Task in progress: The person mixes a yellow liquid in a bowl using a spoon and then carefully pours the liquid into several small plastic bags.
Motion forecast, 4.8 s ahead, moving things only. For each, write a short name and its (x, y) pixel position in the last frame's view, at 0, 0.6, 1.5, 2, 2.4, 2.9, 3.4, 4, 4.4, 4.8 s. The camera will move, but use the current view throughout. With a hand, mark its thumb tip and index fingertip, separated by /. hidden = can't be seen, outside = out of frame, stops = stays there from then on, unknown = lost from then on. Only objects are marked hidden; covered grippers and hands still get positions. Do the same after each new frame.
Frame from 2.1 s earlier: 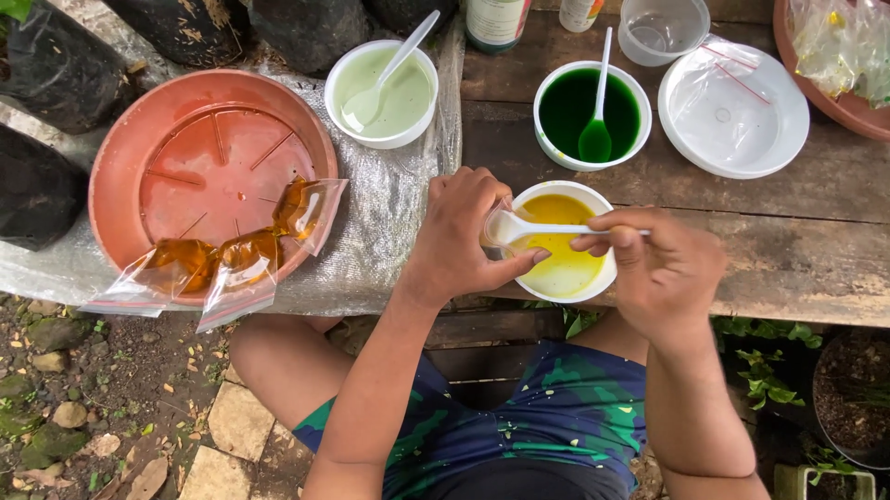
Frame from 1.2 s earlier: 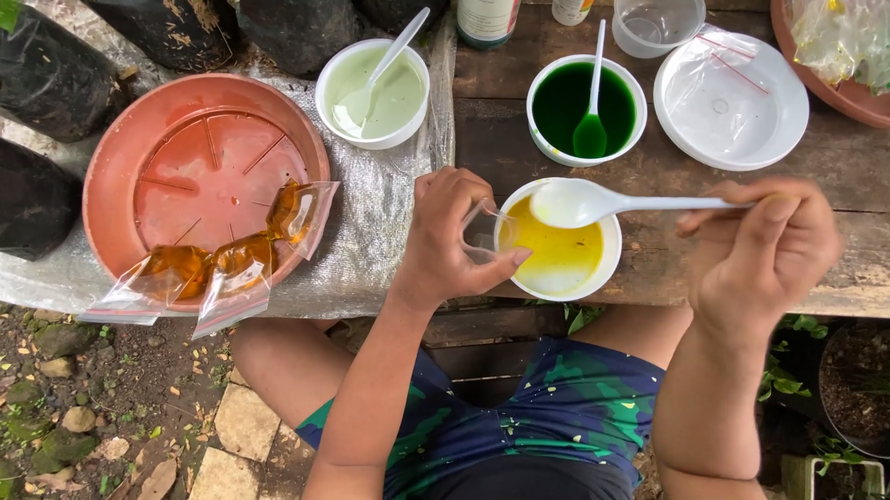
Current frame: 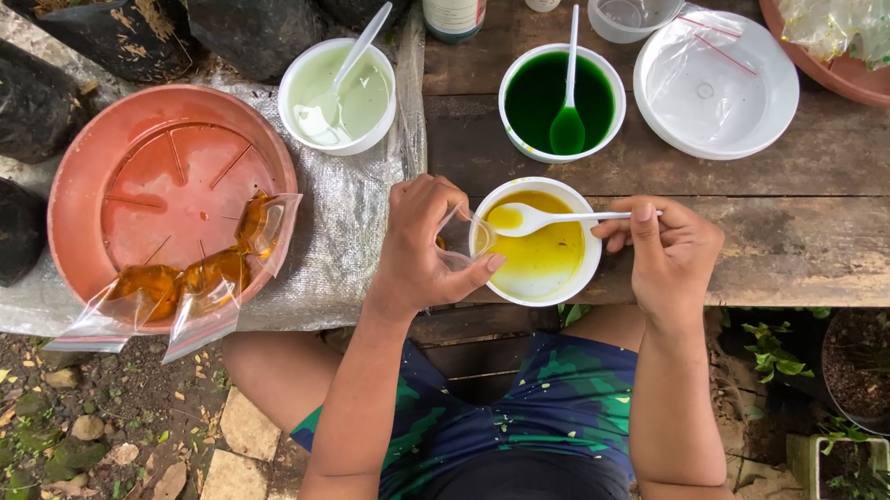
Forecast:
white plastic spoon: (567, 218) (571, 216) (551, 220) (594, 208) (574, 257) (563, 233) (569, 215) (565, 219) (582, 201) (578, 197)
right hand: (645, 197)/(615, 203) (655, 199)/(624, 206) (651, 213)/(619, 207) (711, 200)/(670, 205) (670, 206)/(634, 227) (640, 197)/(610, 210) (646, 194)/(618, 199) (652, 202)/(622, 209) (681, 188)/(643, 194) (689, 188)/(647, 189)

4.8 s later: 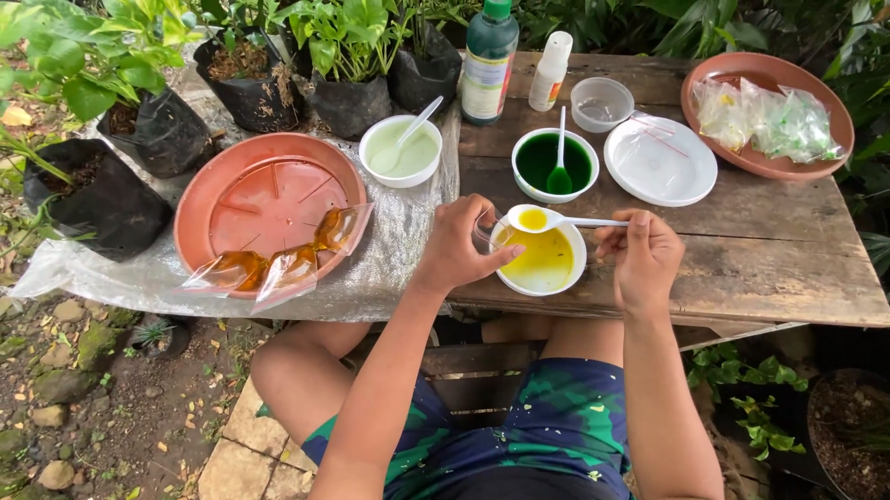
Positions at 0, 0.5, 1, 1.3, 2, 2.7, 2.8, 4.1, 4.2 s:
white plastic spoon: (570, 221) (527, 229) (570, 252) (564, 246) (567, 234) (582, 228) (571, 226) (561, 252) (561, 250)
right hand: (645, 211)/(618, 216) (586, 220)/(564, 224) (639, 217)/(611, 234) (626, 221)/(601, 231) (630, 220)/(605, 227) (656, 221)/(629, 227) (648, 218)/(620, 223) (619, 222)/(597, 238) (618, 221)/(595, 236)

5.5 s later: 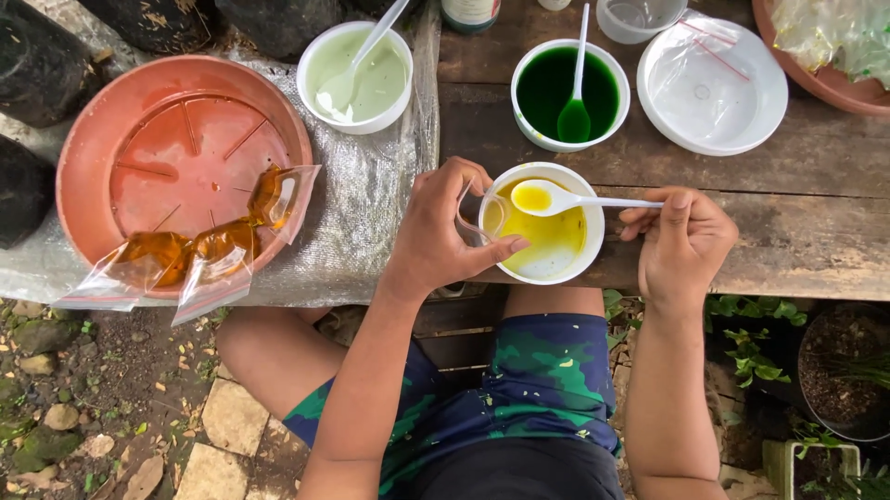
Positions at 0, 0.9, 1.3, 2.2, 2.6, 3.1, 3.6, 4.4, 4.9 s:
white plastic spoon: (587, 201) (573, 202) (594, 211) (600, 225) (598, 226) (596, 234) (601, 229) (627, 186) (519, 186)
small clear zip bag: (480, 214) (477, 220) (476, 214) (481, 215) (478, 217) (479, 211) (465, 223) (475, 229) (475, 232)
left hand: (523, 241)/(480, 196) (524, 241)/(481, 194) (509, 229)/(469, 193) (480, 209)/(468, 201) (480, 206)/(467, 200) (485, 205)/(469, 195) (514, 241)/(461, 202) (531, 252)/(478, 214) (537, 246)/(483, 204)
right hand: (680, 189)/(643, 195) (677, 212)/(645, 198) (640, 195)/(650, 199) (655, 204)/(643, 190) (651, 203)/(643, 193) (646, 207)/(636, 193) (656, 204)/(646, 186) (703, 157)/(693, 144) (542, 132)/(503, 120)

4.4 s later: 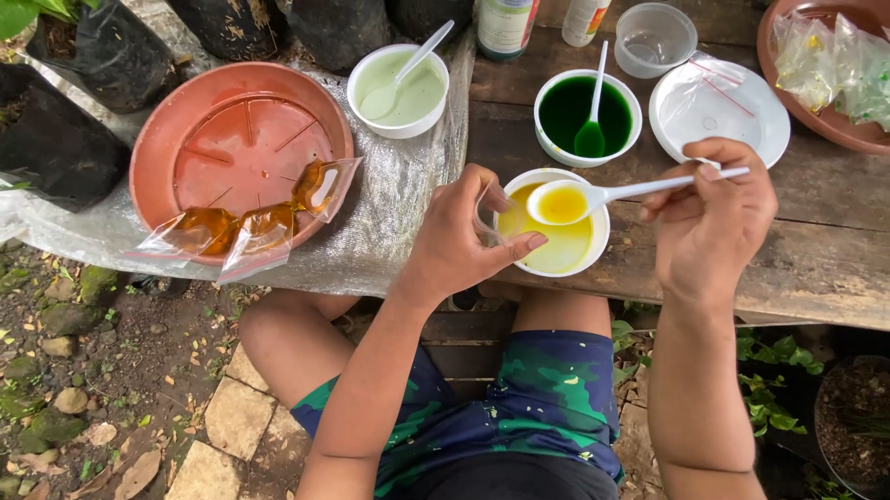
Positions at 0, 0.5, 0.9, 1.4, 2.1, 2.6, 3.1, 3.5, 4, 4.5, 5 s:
white plastic spoon: (633, 190) (535, 167) (486, 175) (485, 157) (468, 122) (655, 115) (599, 216) (599, 220) (603, 227) stops
small clear zip bag: (492, 217) (492, 214) (478, 198) (480, 188) (473, 193) (485, 178) (502, 177) (510, 179) (506, 189) (501, 196) (502, 195)
left hand: (542, 240)/(496, 204) (547, 228)/(502, 191) (539, 207)/(505, 141) (538, 195)/(486, 160) (539, 175)/(502, 123) (528, 187)/(490, 165) (531, 198)/(500, 165) (524, 203)/(506, 160) (505, 195)/(500, 169) stops
right hand: (702, 166)/(694, 154) (558, 120)/(525, 109) (484, 138)/(459, 132) (494, 97)/(444, 52) (458, 135)/(483, 147) (761, 53)/(739, 64) (647, 203)/(636, 181) (646, 203)/(635, 183) (652, 213)/(639, 194) (675, 216)/(654, 220) (679, 196)/(653, 201)

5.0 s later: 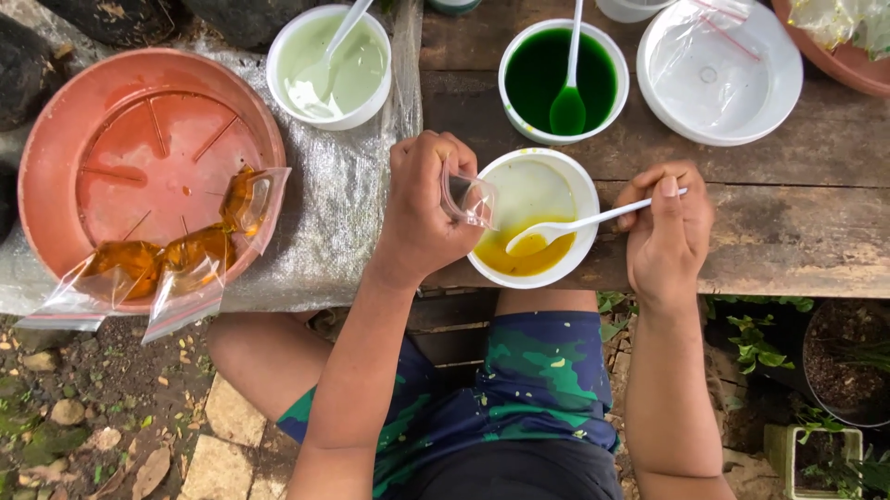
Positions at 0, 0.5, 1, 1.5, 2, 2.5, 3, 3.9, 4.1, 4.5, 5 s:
white plastic spoon: (592, 219) (584, 228) (587, 224) (584, 223) (621, 175) (552, 205) (583, 206) (584, 209) (577, 211) (576, 202) (575, 204)
small clear zip bag: (469, 200) (469, 197) (460, 195) (442, 208) (454, 214) (455, 221) (458, 211) (457, 191) (462, 204) stops
left hand: (477, 196)/(460, 177) (475, 200)/(459, 175) (499, 208)/(453, 166) (491, 228)/(439, 195) (502, 234)/(457, 195) (506, 237)/(456, 189) (491, 218)/(455, 192) (471, 201)/(458, 174) (468, 202)/(463, 179) (466, 201)/(460, 182) (465, 203)/(461, 186)
right hand: (675, 180)/(645, 184) (655, 178)/(622, 178) (666, 175)/(634, 161) (669, 175)/(637, 154) (740, 136)/(698, 116) (659, 194)/(613, 141) (673, 171)/(636, 166) (667, 169)/(624, 169) (672, 170)/(627, 167) (658, 164)/(620, 179) (619, 184)/(606, 187)

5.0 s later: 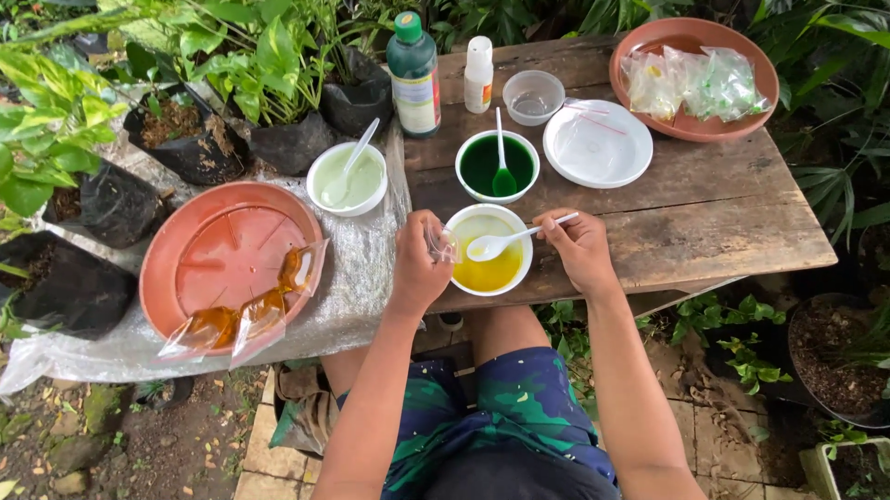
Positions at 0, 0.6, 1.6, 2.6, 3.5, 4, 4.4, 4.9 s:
white plastic spoon: (520, 235) (524, 239) (523, 255) (523, 247) (528, 227) (500, 221) (509, 218) (521, 241)
left hand: (444, 243)/(439, 230) (444, 248)/(437, 232) (445, 244)/(439, 234) (453, 244)/(417, 238) (461, 257)/(427, 244) (463, 260)/(427, 240) (462, 258)/(427, 239) (438, 240)/(419, 233)
right hand: (544, 216)/(538, 221) (554, 221)/(539, 225) (549, 227)/(534, 243) (551, 231)/(538, 233) (566, 217)/(554, 218) (541, 209)/(523, 215) (555, 210)/(539, 212) (554, 221)/(543, 227)

